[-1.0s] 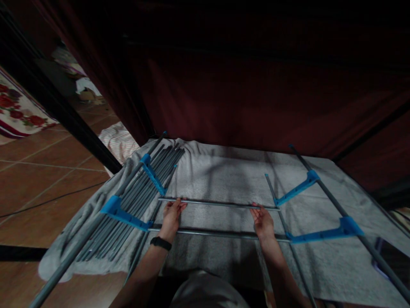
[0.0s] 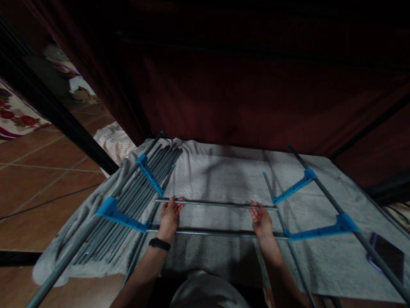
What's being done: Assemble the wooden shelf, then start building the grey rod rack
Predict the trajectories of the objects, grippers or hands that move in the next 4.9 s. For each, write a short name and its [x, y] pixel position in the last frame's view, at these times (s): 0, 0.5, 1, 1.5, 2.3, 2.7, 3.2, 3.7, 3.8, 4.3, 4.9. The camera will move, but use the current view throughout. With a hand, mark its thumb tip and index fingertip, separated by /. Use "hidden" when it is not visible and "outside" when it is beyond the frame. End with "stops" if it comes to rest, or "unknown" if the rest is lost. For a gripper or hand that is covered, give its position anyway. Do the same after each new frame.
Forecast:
left hand: [174, 199]/[174, 201] [168, 199]/[174, 200] [170, 199]/[173, 200] [164, 201]/[172, 200] [171, 200]/[174, 200] [176, 200]/[175, 201] [179, 200]/[176, 200] stops

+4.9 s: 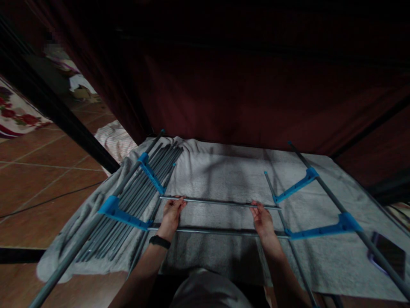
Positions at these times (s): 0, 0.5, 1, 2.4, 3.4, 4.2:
left hand: [183, 199]/[178, 199] [183, 200]/[179, 199] [182, 200]/[178, 199] [171, 199]/[176, 198] [178, 196]/[178, 198] [183, 197]/[180, 195]
right hand: [257, 205]/[260, 206] [257, 205]/[261, 206] [257, 205]/[260, 205] [267, 206]/[261, 205] [267, 204]/[264, 205] [261, 204]/[261, 204]

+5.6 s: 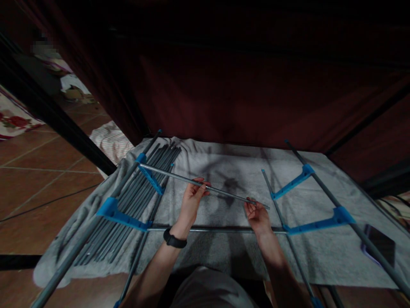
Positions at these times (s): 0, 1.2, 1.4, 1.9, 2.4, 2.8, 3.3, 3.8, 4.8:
grey metal rod: [204, 186] [172, 165] [168, 153] [182, 118] [215, 107] [284, 175] [270, 194] [245, 196] [223, 200]
left hand: [206, 186]/[202, 181] [211, 181]/[207, 173] [210, 178]/[207, 168] [217, 175]/[213, 162] [225, 187]/[225, 176] [221, 192]/[228, 179] [209, 198]/[221, 188] [202, 200]/[213, 192] [200, 204]/[209, 198]
right hand: [254, 203]/[255, 202] [239, 209]/[238, 207] [240, 210]/[239, 207] [240, 209]/[240, 207] [240, 210]/[241, 207] [240, 210]/[241, 207] [241, 209]/[241, 207] [249, 204]/[249, 203] [258, 203]/[260, 203]

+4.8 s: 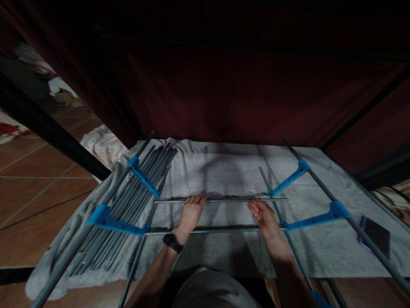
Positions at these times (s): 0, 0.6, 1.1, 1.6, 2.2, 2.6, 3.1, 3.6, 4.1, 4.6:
grey metal rod: [221, 200] [213, 201] [212, 203] [213, 203] [214, 202] [215, 203] [216, 202] [213, 202] stops
left hand: [198, 205]/[207, 198] [195, 208]/[203, 201] [194, 208]/[202, 202] [190, 209]/[196, 203] [191, 207]/[199, 202] [192, 207]/[200, 202] [192, 206]/[198, 202] [187, 206]/[191, 203] [184, 206]/[189, 203] [184, 207]/[188, 204]

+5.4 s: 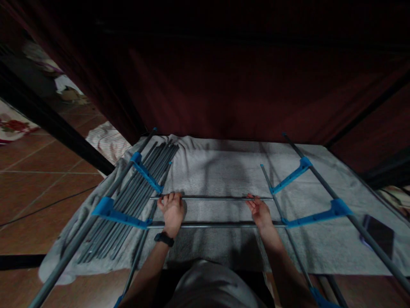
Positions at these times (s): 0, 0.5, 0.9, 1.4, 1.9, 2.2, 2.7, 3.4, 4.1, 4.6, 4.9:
left hand: [179, 201]/[181, 198] [174, 200]/[174, 197] [170, 199]/[167, 194] [165, 199]/[161, 193] [161, 197]/[156, 196] [160, 197]/[152, 198] [161, 198]/[154, 198] [161, 198]/[156, 197] [170, 198]/[169, 196] [176, 203]/[176, 197] [177, 202]/[178, 199]

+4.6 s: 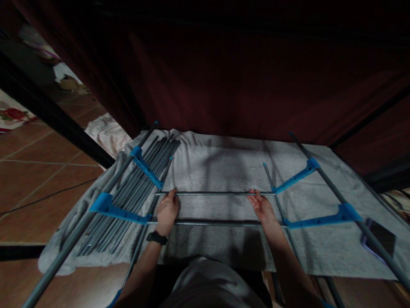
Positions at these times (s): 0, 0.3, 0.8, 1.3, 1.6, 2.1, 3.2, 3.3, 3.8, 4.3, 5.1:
left hand: [176, 199]/[176, 193] [178, 198]/[178, 195] [176, 198]/[174, 196] [176, 198]/[175, 195] [176, 198]/[174, 197] [175, 198]/[173, 194] [160, 193]/[153, 190] [160, 193]/[153, 190] [160, 191]/[156, 193] [167, 187]/[166, 193] [172, 190]/[170, 193]

